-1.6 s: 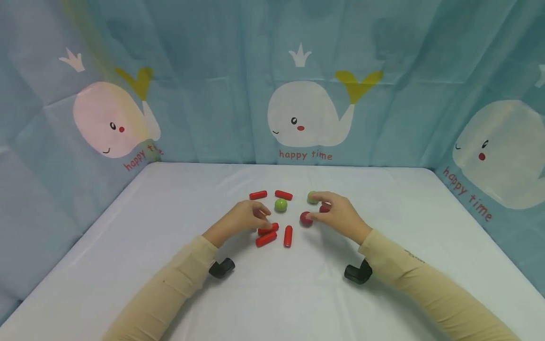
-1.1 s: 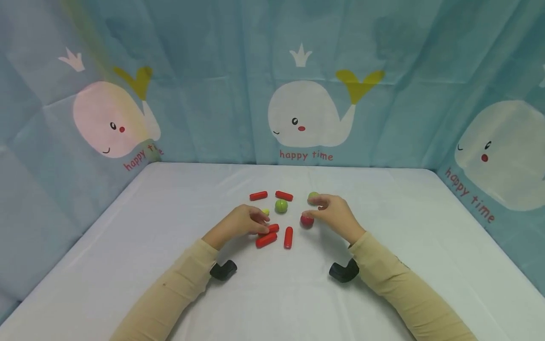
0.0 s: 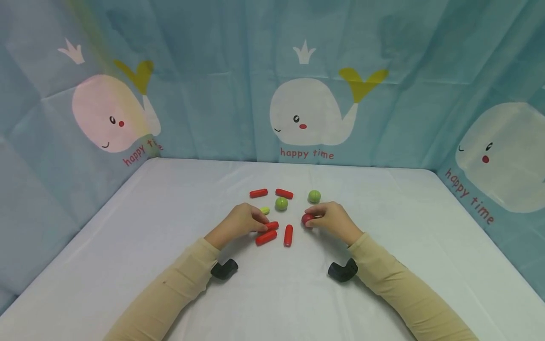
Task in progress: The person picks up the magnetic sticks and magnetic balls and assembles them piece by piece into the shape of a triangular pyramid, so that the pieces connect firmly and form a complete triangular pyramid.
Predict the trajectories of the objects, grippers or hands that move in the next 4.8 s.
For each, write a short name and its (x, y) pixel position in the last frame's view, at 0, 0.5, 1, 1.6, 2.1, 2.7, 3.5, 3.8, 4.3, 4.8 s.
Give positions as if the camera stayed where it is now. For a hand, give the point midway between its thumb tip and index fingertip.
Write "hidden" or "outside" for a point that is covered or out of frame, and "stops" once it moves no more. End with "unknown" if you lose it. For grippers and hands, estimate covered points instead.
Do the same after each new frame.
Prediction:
red magnetic stick: (269, 226) (270, 227) (270, 228) (273, 221) (279, 218) (283, 221) (284, 222) (284, 222) (290, 215) (308, 197)
red magnetic ball: (308, 221) (312, 223) (311, 225) (306, 216) (304, 219) (301, 221) (300, 222) (300, 222) (307, 215) (326, 200)
left hand: (262, 228) (263, 229) (263, 230) (266, 223) (273, 221) (276, 223) (277, 223) (277, 223) (282, 214) (291, 211)
right hand: (300, 220) (306, 223) (305, 225) (303, 214) (299, 217) (295, 220) (294, 221) (294, 222) (302, 214) (321, 198)

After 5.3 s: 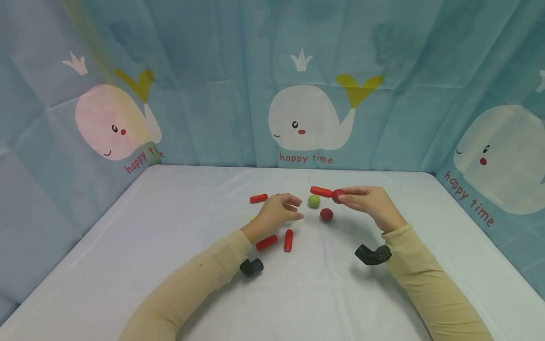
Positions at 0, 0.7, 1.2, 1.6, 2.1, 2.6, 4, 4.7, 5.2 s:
red magnetic stick: (321, 191) (334, 185) (336, 184) (336, 184) (327, 191) (318, 199) (301, 215) stops
red magnetic ball: (339, 196) (351, 191) (353, 189) (352, 190) (343, 196) (335, 202) (318, 216) stops
red magnetic ball: (326, 215) (326, 215) (327, 215) (327, 217) (312, 222) (294, 213) (284, 214) (284, 210) (286, 209)
left hand: (297, 211) (318, 209) (325, 213) (326, 216) (311, 220) (290, 213) (279, 212) stops
right hand: (336, 195) (350, 189) (351, 188) (350, 188) (341, 194) (332, 201) (314, 214) (312, 219) (310, 220)

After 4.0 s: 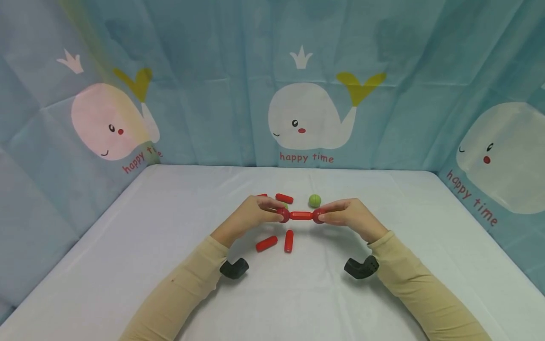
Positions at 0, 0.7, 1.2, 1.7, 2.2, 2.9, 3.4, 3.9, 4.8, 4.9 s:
red magnetic stick: (301, 216) (302, 216) (303, 216) (306, 222) (311, 220) stops
red magnetic stick: (267, 243) (267, 243) (267, 243) (267, 243) (267, 243) (267, 243) (271, 254) (269, 250) (266, 243) (265, 243)
red magnetic ball: (318, 216) (320, 220) (320, 220) (325, 233) stops
red magnetic ball: (284, 215) (284, 211) (286, 211) (293, 212) (298, 209) stops
left hand: (280, 212) (280, 210) (282, 209) (287, 210) (282, 230) (287, 239) (283, 242) (281, 240) (271, 242) (271, 242)
right hand: (315, 214) (313, 219) (310, 220) (304, 225) stops

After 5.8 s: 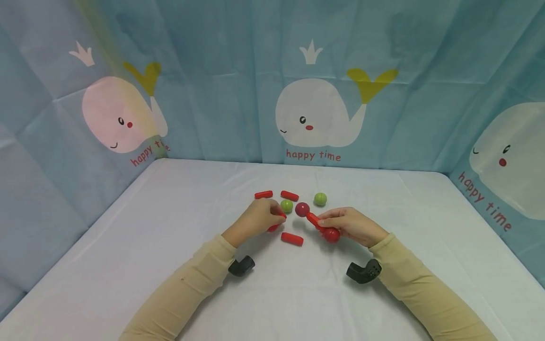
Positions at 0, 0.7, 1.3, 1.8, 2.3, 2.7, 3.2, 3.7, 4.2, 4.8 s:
red magnetic stick: (314, 221) (313, 222) (319, 216) (322, 214) (322, 213) (323, 213) (324, 212) (323, 212) (319, 215) (317, 216)
red magnetic stick: (277, 224) (286, 221) (292, 214) (296, 210) (297, 209) (298, 208) (300, 208) (299, 209) (295, 211) (294, 212)
red magnetic ball: (302, 209) (302, 209) (307, 203) (310, 201) (312, 201) (312, 200) (314, 199) (313, 201) (308, 203) (305, 206)
green magnetic ball: (286, 206) (286, 206) (286, 206) (286, 206) (286, 207) (283, 211) (282, 217) (284, 219) (281, 221) (279, 221)
left hand: (279, 220) (289, 215) (279, 200) (282, 201) (282, 207) (280, 211) (279, 216) stops
right hand: (312, 224) (310, 224) (315, 219) (319, 217) stops

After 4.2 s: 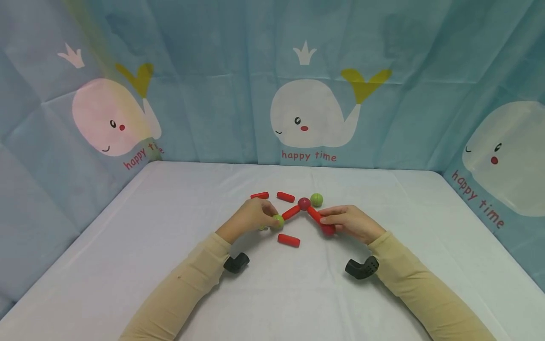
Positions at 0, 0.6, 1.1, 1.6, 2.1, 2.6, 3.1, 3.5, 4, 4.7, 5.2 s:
red magnetic stick: (289, 241) (289, 241) (289, 241) (294, 240) (302, 231) (310, 229) (303, 231) stops
left hand: (274, 222) (276, 219) (282, 237) (285, 242) (294, 234) (299, 230) (271, 222) (276, 230) (278, 232) stops
right hand: (314, 218) (317, 219) (321, 224) (321, 226) (320, 226) (320, 226) (318, 227) (316, 228) (314, 229) stops

